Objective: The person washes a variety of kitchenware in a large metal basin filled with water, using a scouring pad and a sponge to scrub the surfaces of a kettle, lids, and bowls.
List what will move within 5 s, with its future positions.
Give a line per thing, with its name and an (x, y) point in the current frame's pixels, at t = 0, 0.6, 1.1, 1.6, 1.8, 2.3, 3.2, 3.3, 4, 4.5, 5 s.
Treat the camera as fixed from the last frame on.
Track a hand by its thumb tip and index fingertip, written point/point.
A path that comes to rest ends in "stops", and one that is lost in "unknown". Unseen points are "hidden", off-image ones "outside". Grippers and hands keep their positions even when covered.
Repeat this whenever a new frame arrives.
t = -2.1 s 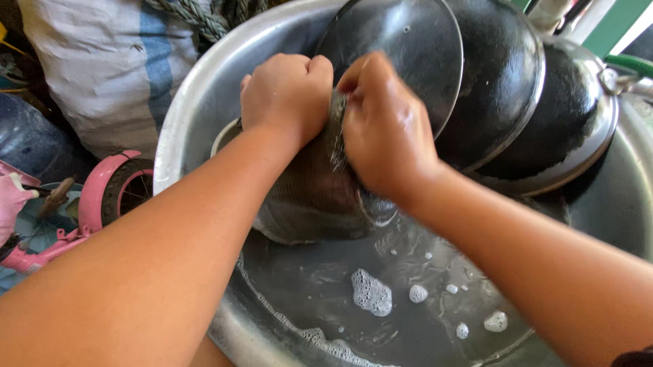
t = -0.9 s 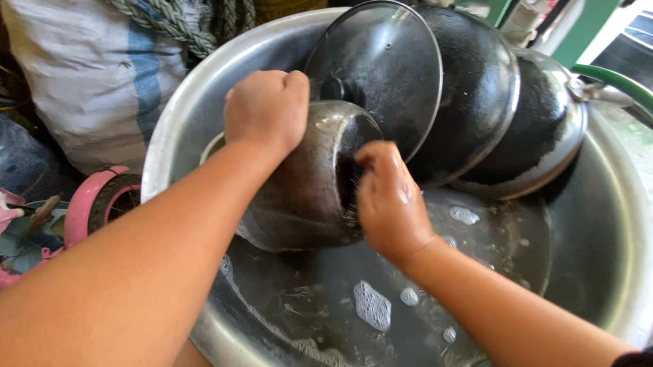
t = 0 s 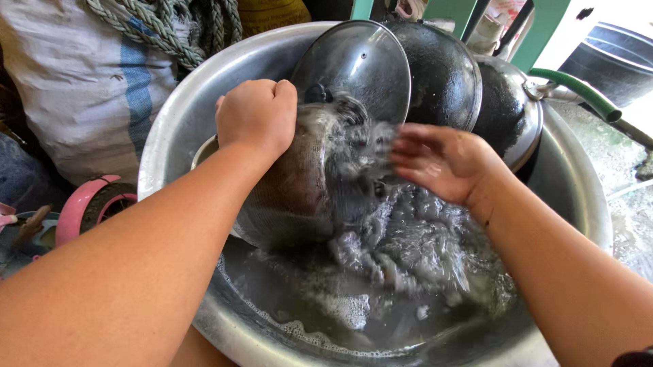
blackened metal pot with wire handle: (304, 178) (299, 180) (302, 181) (300, 179) (300, 177) (292, 179) (295, 177) (293, 177) (301, 174) (299, 183) (296, 190)
steel wool scouring pad: hidden hidden (423, 206) (408, 192) (392, 179) (338, 135) (335, 115) (322, 130) (378, 151) (372, 147) (365, 141)
left hand: (280, 83)/(280, 112) (287, 88)/(281, 111) (344, 142)/(298, 119) (337, 122)/(295, 118) (335, 119)/(293, 117) (301, 99)/(306, 112) (298, 101)/(303, 116) (299, 100)/(304, 115) (296, 109)/(301, 105) (288, 119)/(275, 110) (289, 118)/(252, 115)
right hand: (417, 128)/(406, 136) (418, 110)/(390, 110) (409, 235)/(413, 223) (414, 182)/(403, 191) (440, 217)/(449, 213) (340, 142)/(343, 136) (339, 111)/(338, 109) (331, 126)/(331, 119) (389, 156)/(387, 148) (425, 212)/(416, 216) (370, 138)/(371, 132)

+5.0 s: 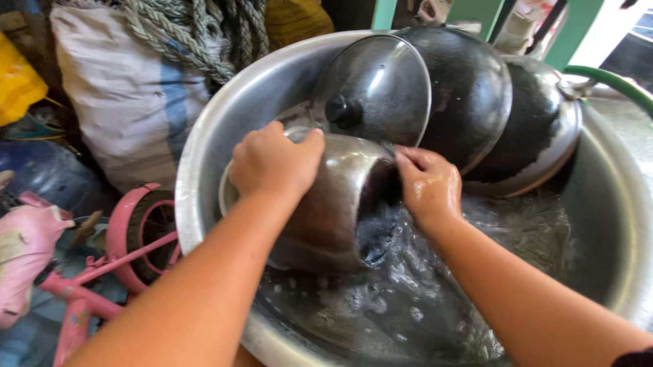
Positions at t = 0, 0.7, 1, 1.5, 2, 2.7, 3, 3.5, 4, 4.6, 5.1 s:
blackened metal pot with wire handle: (322, 202) (331, 206) (329, 214) (332, 221) (334, 231) (336, 231) (334, 232) (333, 229) (327, 230) (337, 239) (394, 268)
steel wool scouring pad: (391, 152) (362, 151) (452, 187) (393, 180) (363, 182) (398, 187) (388, 182) (379, 172) (373, 185) (377, 187) (436, 177)
left hand: (316, 132)/(279, 130) (312, 133)/(309, 138) (328, 157)/(321, 149) (333, 158)/(294, 141) (332, 153)/(314, 157) (308, 145)/(306, 147) (302, 147)/(302, 146) (305, 144)/(307, 147) (303, 146)/(301, 146) (320, 155)/(314, 159) (434, 214)/(425, 200)
right hand: (395, 149)/(396, 143) (371, 150)/(371, 142) (454, 183)/(459, 175) (410, 183)/(396, 170) (382, 189)/(378, 175) (400, 174)/(386, 174) (388, 180)/(384, 165) (383, 177)/(387, 157) (373, 197)/(370, 167) (385, 187)/(378, 173) (415, 151)/(411, 176)

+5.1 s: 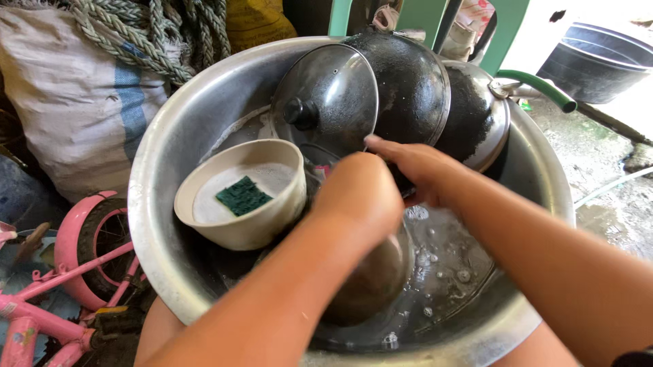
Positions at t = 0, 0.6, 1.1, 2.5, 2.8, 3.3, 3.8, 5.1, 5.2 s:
blackened metal pot with wire handle: (357, 250) (411, 237) (428, 221) (408, 222) (419, 213) (422, 223) (389, 243) (404, 224) (406, 226)
steel wool scouring pad: (393, 167) (446, 159) (466, 149) (436, 137) (434, 123) (427, 134) (409, 161) (462, 180) (456, 190)
beige plastic bowl: (242, 194) (243, 189) (259, 189) stops
left hand: (389, 196)/(382, 186) (282, 217)/(280, 214) (375, 238)/(364, 236) (334, 187)/(314, 160) (354, 180)/(347, 148) (338, 192)/(327, 168) outside/(421, 310) (365, 141)/(354, 160) (363, 140)/(354, 168)
right hand: (374, 144)/(372, 168) (442, 177)/(431, 165) (451, 156)/(445, 134) (426, 145)/(430, 130) (420, 133)/(419, 117) (415, 138)/(422, 127) (400, 172)/(396, 162) (448, 153)/(450, 163) (442, 174)/(451, 184)

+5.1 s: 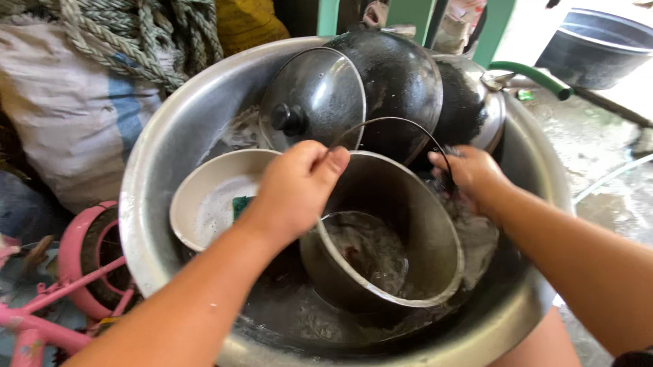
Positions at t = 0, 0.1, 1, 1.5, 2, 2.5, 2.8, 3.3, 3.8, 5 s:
blackened metal pot with wire handle: (382, 232) (383, 234) (381, 245) (375, 259) (368, 262) (367, 254) (364, 248) (377, 261) (366, 262) (361, 250)
steel wool scouring pad: (448, 178) (444, 188) (342, 155) (380, 167) (406, 176) (425, 182) (428, 188) (434, 190) (441, 191) (436, 185)
left hand: (334, 151)/(328, 170) (332, 149)/(327, 178) (324, 146)/(331, 161) (345, 154)/(346, 171) (340, 153)/(336, 167) (325, 167)/(328, 191) (309, 153)/(311, 177) (328, 159)/(328, 182) (314, 168)/(313, 202) (315, 145)/(305, 182)
right hand: (431, 151)/(435, 161) (429, 173)/(439, 182) (343, 132)/(320, 136) (341, 120)/(366, 155) (355, 112)/(373, 151) (430, 149)/(423, 181) (433, 142)/(422, 175) (392, 104)/(407, 152) (434, 138)/(431, 182) (435, 132)/(428, 177)

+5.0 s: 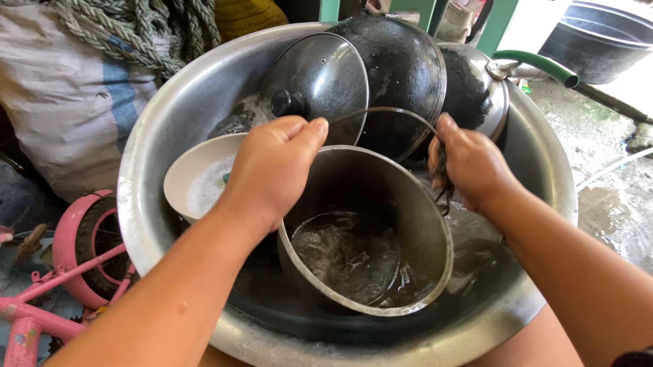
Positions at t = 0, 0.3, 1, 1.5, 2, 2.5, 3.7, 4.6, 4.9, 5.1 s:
blackened metal pot with wire handle: (365, 231) (366, 249) (371, 247) (383, 246) (382, 230) (399, 232) (385, 199) (371, 212) (376, 206) (379, 208)
steel wool scouring pad: (441, 171) (436, 173) (427, 177) (424, 161) (420, 144) (431, 140) (400, 253) (401, 183) (401, 167) hidden
left hand: (322, 125)/(311, 162) (366, 142)/(350, 166) (372, 172)/(369, 161) (361, 193)/(347, 157) (316, 202)/(316, 164) (322, 204)/(333, 174) (312, 170)/(323, 168) (309, 195)/(304, 158) (308, 202)/(302, 168) (307, 204)/(303, 172)
right hand: (442, 117)/(433, 163) (355, 117)/(378, 134) (428, 132)/(416, 160) (340, 129)/(361, 151) (421, 114)/(422, 141) (433, 107)/(442, 133) (365, 254)/(383, 252) (461, 232)/(437, 216) (424, 177)/(417, 154) (394, 207)/(378, 200)

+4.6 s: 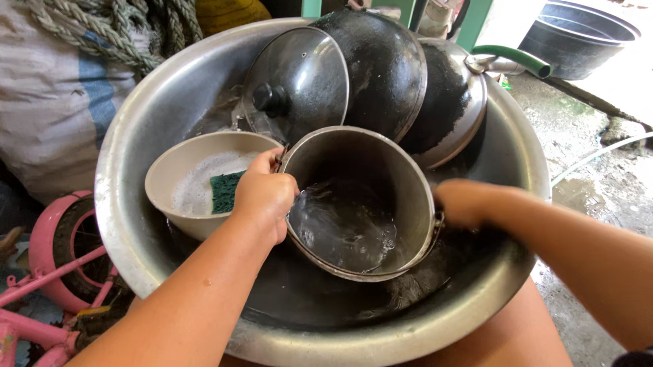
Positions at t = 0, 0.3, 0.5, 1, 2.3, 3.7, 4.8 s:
blackened metal pot with wire handle: (358, 204) (363, 198) (366, 200) (369, 214) (395, 194) (380, 201) (377, 208)
steel wool scouring pad: (387, 174) (387, 158) hidden hidden (344, 131) (342, 133) (412, 188)
left hand: (295, 189)/(290, 151) (295, 195)/(288, 162) (294, 198)/(289, 166) (298, 209)/(298, 179) (335, 148)/(329, 162) (322, 196)/(314, 155) (329, 192)/(312, 137)
right hand: (448, 222)/(424, 207) (410, 167)/(402, 145) (381, 199)/(365, 192) (330, 214)/(322, 210) (340, 148)/(342, 133) (346, 128)/(349, 124) (430, 167)/(428, 165)

